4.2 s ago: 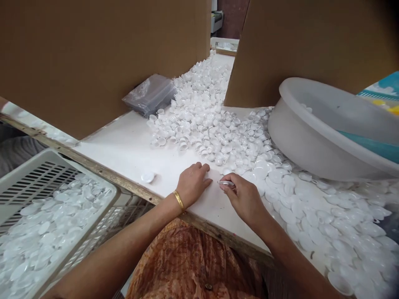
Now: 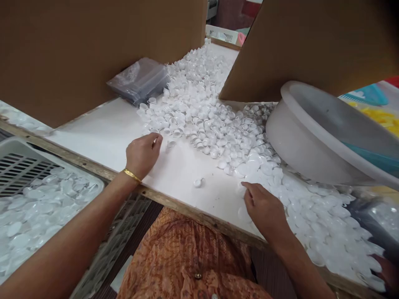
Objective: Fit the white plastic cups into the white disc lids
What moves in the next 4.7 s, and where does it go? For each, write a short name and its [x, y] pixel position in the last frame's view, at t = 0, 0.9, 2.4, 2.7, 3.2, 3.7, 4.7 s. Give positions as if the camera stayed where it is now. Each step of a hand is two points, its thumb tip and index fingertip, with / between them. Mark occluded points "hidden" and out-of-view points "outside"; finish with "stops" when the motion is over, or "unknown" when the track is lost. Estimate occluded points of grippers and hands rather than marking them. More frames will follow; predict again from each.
white disc lid: [242, 189] [196, 183] [193, 181] hidden hidden hidden [151, 175]
left hand: [162, 138]/[161, 139] [195, 179]/[192, 181] [192, 174]/[188, 174] [206, 160]/[215, 143] [210, 163]/[221, 147] [193, 163]/[195, 146] [205, 159]/[210, 157]
right hand: [250, 192]/[242, 184] [198, 183]/[197, 177] [196, 187]/[195, 178] [200, 190]/[198, 177] [200, 191]/[199, 185] [201, 193]/[196, 183] [246, 174]/[245, 161]

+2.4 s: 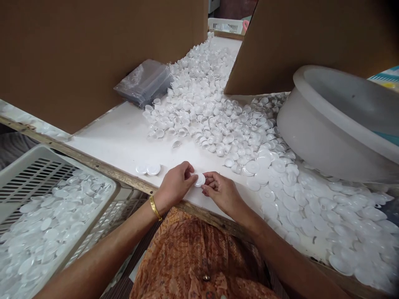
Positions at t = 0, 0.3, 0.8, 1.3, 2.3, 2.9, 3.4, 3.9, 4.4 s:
white disc lid: [199, 179] hidden hidden hidden [156, 174] stops
white disc lid: hidden hidden hidden hidden [254, 165] [269, 160] [216, 171] [218, 178] [204, 176]
left hand: [197, 173]/[194, 173] [211, 158]/[220, 140] [215, 161]/[227, 144] [198, 162]/[200, 144] [210, 157]/[215, 155] [201, 179]/[212, 171] [207, 171]/[215, 162] [206, 179]/[209, 173] [203, 172]/[203, 173]
right hand: [202, 186]/[201, 177] [206, 189]/[204, 176] [206, 190]/[205, 184] [207, 192]/[202, 181] [255, 171]/[253, 158] [273, 161]/[270, 160] [218, 168]/[217, 171] [221, 174]/[221, 177] [206, 173]/[207, 172]

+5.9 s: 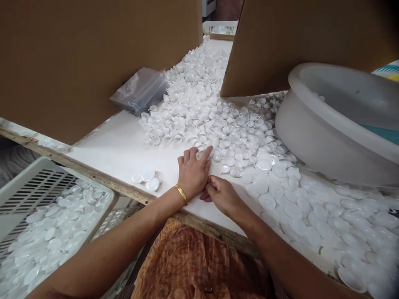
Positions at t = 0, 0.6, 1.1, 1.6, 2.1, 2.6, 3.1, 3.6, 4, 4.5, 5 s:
white disc lid: hidden hidden [247, 177] [243, 187] [217, 187] [216, 194] hidden hidden hidden hidden hidden
left hand: [209, 160]/[211, 145] [218, 155]/[220, 138] [194, 155]/[195, 137] [224, 171]/[223, 168] [206, 173]/[205, 176] [205, 179]/[210, 184] [218, 172]/[219, 170] [220, 173]/[219, 174] [216, 178]/[216, 177] [223, 167]/[226, 169] [233, 168]/[231, 166]
right hand: [204, 186]/[201, 187] [201, 189]/[198, 185] [247, 182]/[248, 175] [246, 185]/[246, 183] [220, 184]/[219, 182] [219, 190]/[220, 188] [217, 192]/[218, 190] [214, 192]/[217, 190] [209, 191]/[214, 192] [206, 194]/[207, 190] [215, 196]/[213, 182]

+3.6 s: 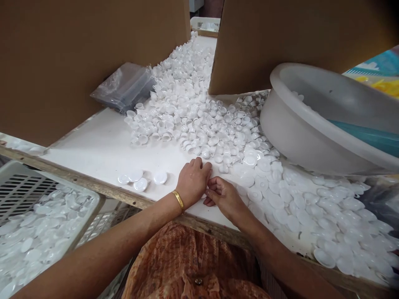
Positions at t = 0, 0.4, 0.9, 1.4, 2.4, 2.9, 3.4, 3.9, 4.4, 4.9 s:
white disc lid: hidden hidden hidden hidden hidden [252, 180] [208, 195] [206, 194] hidden hidden
left hand: [209, 171]/[208, 172] [205, 176]/[206, 175] [212, 165]/[215, 166] [221, 166]/[220, 163] [185, 156]/[187, 152] [202, 174]/[202, 171] [192, 162]/[199, 157] [191, 170]/[196, 168] [210, 172]/[216, 163] [221, 176]/[230, 164]
right hand: [203, 189]/[206, 188] [198, 189]/[203, 190] [195, 192]/[197, 188] [204, 193]/[203, 180] [209, 191]/[209, 200] [251, 182]/[253, 176] [212, 192]/[213, 190] [206, 192]/[210, 189] [207, 191]/[211, 189] [215, 194]/[214, 189]

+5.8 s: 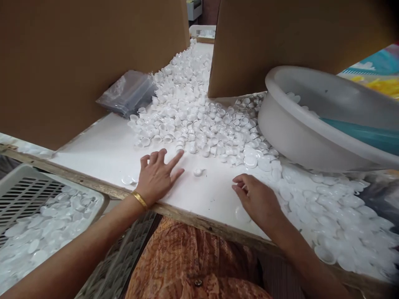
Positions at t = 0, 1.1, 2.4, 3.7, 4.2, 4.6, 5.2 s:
white disc lid: hidden [214, 187] [206, 182] hidden hidden [176, 178] [176, 178]
small white plastic cup: [198, 172] [205, 179] [206, 187] hidden hidden hidden hidden
left hand: [182, 169]/[183, 152] [202, 180]/[208, 174] [206, 178]/[207, 180] [220, 165]/[229, 157] [204, 159]/[203, 142] [223, 167]/[226, 158] [208, 171]/[206, 179]
right hand: [238, 187]/[236, 184] [219, 184]/[220, 183] [208, 181]/[209, 179] [215, 187]/[210, 182] [244, 178]/[241, 173] [241, 175]/[242, 172] [250, 168]/[245, 167]

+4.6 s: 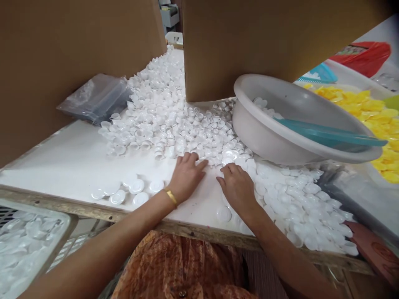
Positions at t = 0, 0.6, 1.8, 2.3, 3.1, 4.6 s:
white disc lid: hidden [228, 176] [196, 177] [192, 183] hidden [194, 183]
left hand: [202, 170]/[205, 162] [188, 175]/[186, 185] [191, 174]/[189, 180] [190, 181]/[187, 187] [204, 173]/[212, 157] [190, 188]/[196, 170]
right hand: [220, 177]/[221, 173] [226, 169]/[222, 169] [199, 175]/[200, 174] [195, 180]/[197, 180] [192, 194]/[193, 193] [199, 188]/[195, 174]

